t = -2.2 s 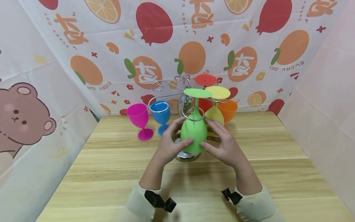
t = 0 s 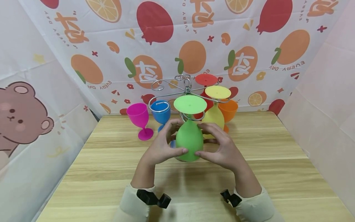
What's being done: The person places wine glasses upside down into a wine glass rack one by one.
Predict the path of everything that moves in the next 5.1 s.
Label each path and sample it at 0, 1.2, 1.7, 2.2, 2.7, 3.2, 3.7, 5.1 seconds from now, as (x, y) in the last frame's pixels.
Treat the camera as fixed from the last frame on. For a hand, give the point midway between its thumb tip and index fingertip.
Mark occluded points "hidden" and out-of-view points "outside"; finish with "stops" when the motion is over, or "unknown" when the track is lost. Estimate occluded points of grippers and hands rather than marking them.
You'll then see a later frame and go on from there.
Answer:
green plastic wine glass: (190, 133) (196, 134) (194, 130) (198, 134) (197, 134) (196, 129) (195, 128) (195, 132)
left hand: (177, 135) (182, 136) (181, 132) (184, 136) (185, 136) (184, 132) unknown
right hand: (187, 141) (193, 140) (191, 136) (194, 139) (194, 138) (193, 134) (193, 133) (196, 123)

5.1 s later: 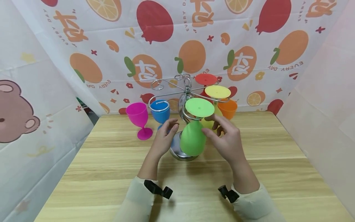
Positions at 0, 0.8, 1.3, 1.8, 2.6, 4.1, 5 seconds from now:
green plastic wine glass: (194, 131) (193, 132) (194, 133) (199, 131) (211, 123) (212, 115) (212, 115)
left hand: (168, 122) (181, 123) (180, 123) stops
right hand: (195, 123) (185, 118) (186, 117) (193, 118) (213, 107) (220, 98) (207, 105)

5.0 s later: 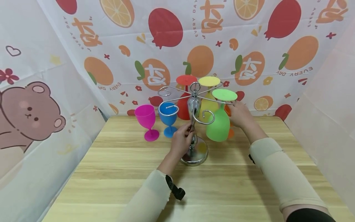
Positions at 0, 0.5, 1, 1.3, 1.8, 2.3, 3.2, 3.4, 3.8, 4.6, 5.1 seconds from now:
orange plastic wine glass: (229, 116) (229, 115) (236, 118) (247, 122) (248, 141) (230, 148) (223, 144) (219, 143) (217, 143) (212, 139) (208, 140)
left hand: (185, 127) (186, 128) (186, 128) (186, 128) (182, 128) (175, 129) (189, 142) (196, 145) (197, 142) (192, 141) (190, 140)
right hand: (214, 108) (216, 108) (228, 106) (238, 109) (242, 123) (228, 130) (223, 132) (222, 131) (220, 132) (216, 132) (209, 140)

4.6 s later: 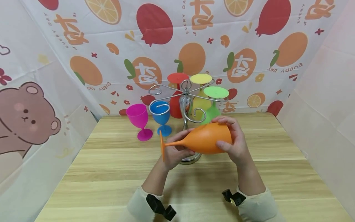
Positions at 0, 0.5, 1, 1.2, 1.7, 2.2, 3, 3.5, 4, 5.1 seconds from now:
orange plastic wine glass: (202, 139) (199, 142) (197, 142) (198, 143) (200, 144) (204, 137) (203, 133) (204, 133) (201, 132) (194, 133)
left hand: (185, 141) (182, 140) (181, 138) (182, 140) (185, 137) (188, 137) (188, 136) (189, 137) (186, 135) (180, 134)
right hand: (209, 131) (202, 139) (197, 144) (196, 145) (195, 146) (200, 140) (200, 134) (201, 134) (198, 133) (190, 136)

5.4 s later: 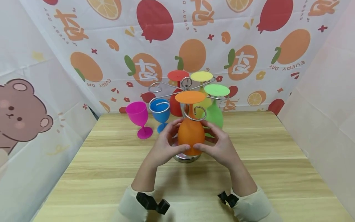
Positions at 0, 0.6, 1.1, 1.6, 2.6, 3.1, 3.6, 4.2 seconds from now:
left hand: (177, 132) (176, 133) (176, 134) (177, 135) (180, 137) (183, 136) stops

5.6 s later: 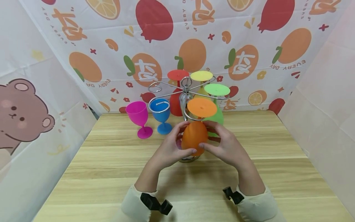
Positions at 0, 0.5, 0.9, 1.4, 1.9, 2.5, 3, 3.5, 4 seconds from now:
left hand: (184, 136) (185, 137) (185, 138) (185, 137) (183, 134) (164, 122) (172, 135) (176, 131) (176, 130)
right hand: (191, 135) (191, 135) (191, 135) (191, 135) (194, 133) (195, 127) (191, 119) (189, 118) (187, 119)

